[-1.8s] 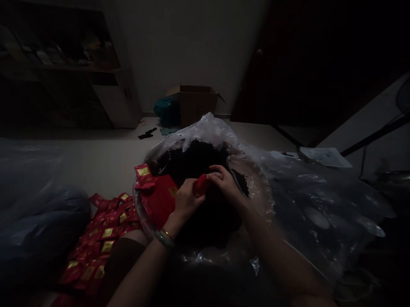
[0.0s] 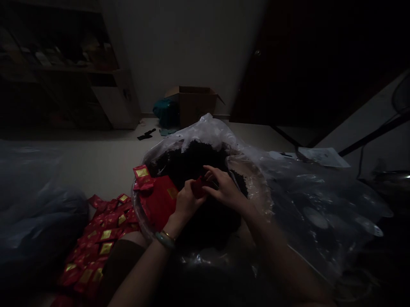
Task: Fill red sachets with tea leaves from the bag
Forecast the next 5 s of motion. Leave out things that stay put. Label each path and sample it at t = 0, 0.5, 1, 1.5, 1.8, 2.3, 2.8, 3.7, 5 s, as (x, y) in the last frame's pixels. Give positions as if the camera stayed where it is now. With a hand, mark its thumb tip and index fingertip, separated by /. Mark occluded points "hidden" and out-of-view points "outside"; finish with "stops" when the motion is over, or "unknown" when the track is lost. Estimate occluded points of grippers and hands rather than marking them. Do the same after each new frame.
red sachet with gold label: (199, 188) (203, 186) (206, 193) (205, 195) (202, 196) (202, 196) (201, 193) (198, 195) (204, 202)
left hand: (204, 193)/(195, 182) (209, 202)/(206, 191) (211, 206)/(209, 201) (212, 194)/(211, 192) (209, 190)/(206, 185) (202, 185)/(201, 184) (205, 188)/(205, 185) (211, 194)/(207, 187) (218, 202)/(213, 198)
right hand: (204, 188)/(201, 168) (210, 181)/(206, 172) (206, 191)/(199, 173) (208, 185)/(203, 168) (207, 185)/(202, 167) (206, 185)/(204, 181) (206, 189)/(206, 188) unknown

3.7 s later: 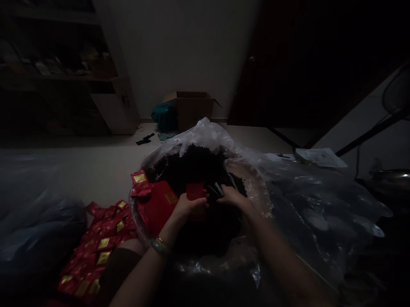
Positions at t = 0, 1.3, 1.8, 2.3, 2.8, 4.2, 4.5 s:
red sachet with gold label: (196, 200) (202, 207) (201, 205) (203, 207) (202, 207) (208, 213) (205, 206)
left hand: (209, 199)/(205, 192) (216, 206)/(212, 202) (214, 206)/(210, 203) (216, 208)/(211, 204) (212, 201)/(208, 196) (201, 189)/(204, 197) (201, 191)/(197, 187)

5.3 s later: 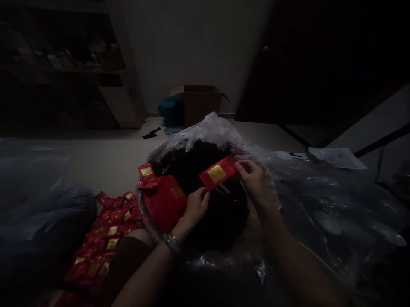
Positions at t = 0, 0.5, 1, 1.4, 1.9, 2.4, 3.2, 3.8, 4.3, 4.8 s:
red sachet with gold label: (174, 192) (174, 192) (177, 197) (193, 194) (207, 190) (201, 214) (201, 213) (212, 187) stops
left hand: (208, 193)/(212, 190) (190, 182)/(191, 178) (172, 182)/(173, 179) (187, 178)/(188, 168) (195, 185)/(194, 174) (197, 181)/(197, 177) (210, 187)/(205, 187) (205, 196)/(208, 181) stops
right hand: (232, 164)/(232, 164) (208, 181)/(204, 180) (210, 183)/(205, 181) (201, 192)/(198, 179) (210, 185)/(206, 175) (201, 198)/(196, 176) (196, 217)/(201, 218) (212, 177)/(210, 191) (212, 176)/(205, 192) (218, 171)/(215, 190)

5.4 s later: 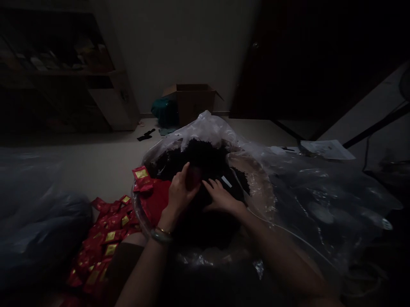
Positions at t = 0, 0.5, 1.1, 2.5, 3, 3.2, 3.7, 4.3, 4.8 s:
red sachet with gold label: (193, 179) (190, 181) (194, 182) (199, 186) (205, 189) (204, 190) (203, 190) (194, 187) (196, 187)
left hand: (197, 184)/(188, 165) (189, 182)/(186, 165) (183, 178)/(189, 168) (198, 177)/(199, 181) (208, 187)/(210, 190) (207, 187)/(208, 189) (203, 182)/(207, 183) (191, 176)/(194, 178) (191, 177)/(194, 178)
right hand: (203, 214)/(200, 183) (201, 215)/(193, 193) (212, 198)/(204, 194) (219, 174)/(219, 169) (215, 168)/(211, 166) (221, 162)/(210, 164) (209, 177)/(203, 169) (208, 216)/(202, 198) (217, 196)/(211, 190)

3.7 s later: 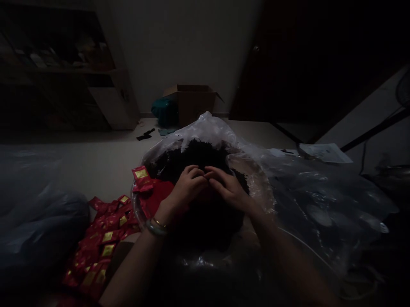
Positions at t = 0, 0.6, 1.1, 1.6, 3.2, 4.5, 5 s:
red sachet with gold label: (204, 191) (194, 188) (197, 188) (202, 193) (207, 195) (204, 188) (205, 189)
black handheld heat sealer: (236, 188) (236, 188) (236, 188) hidden hidden (233, 182) (231, 171)
left hand: (204, 183)/(208, 184) (192, 177)/(195, 178) (192, 177)/(194, 179) (201, 183)/(204, 186) (205, 179)/(202, 172) (213, 183)/(209, 181) (213, 182)/(210, 181)
right hand: (210, 178)/(204, 169) (207, 217)/(202, 199) (217, 197)/(211, 191) (211, 181)/(206, 169) (206, 181)/(211, 184) (230, 195)/(230, 183) (229, 169)/(228, 177)

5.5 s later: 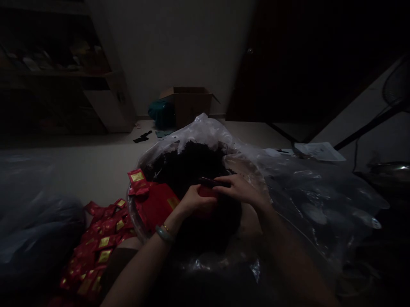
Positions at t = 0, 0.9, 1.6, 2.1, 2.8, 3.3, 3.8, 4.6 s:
red sachet with gold label: (206, 198) (206, 198) (205, 199) (204, 199) (204, 204) (206, 208) (209, 209) hidden
black handheld heat sealer: (213, 182) (213, 182) (212, 182) (212, 181) (216, 172) (218, 171) (217, 172) (225, 166)
left hand: (219, 201)/(215, 192) (218, 202)/(212, 195) (217, 202)/(211, 194) (217, 202)/(211, 194) (211, 185)/(210, 184) (206, 180)/(205, 191) (209, 184)/(207, 193) unknown
right hand: (213, 189)/(209, 183) (214, 188)/(210, 186) (212, 187)/(207, 184) (212, 187)/(208, 183) (208, 185)/(210, 177) (210, 185)/(212, 175) (209, 186)/(211, 175) (217, 170)/(220, 175)

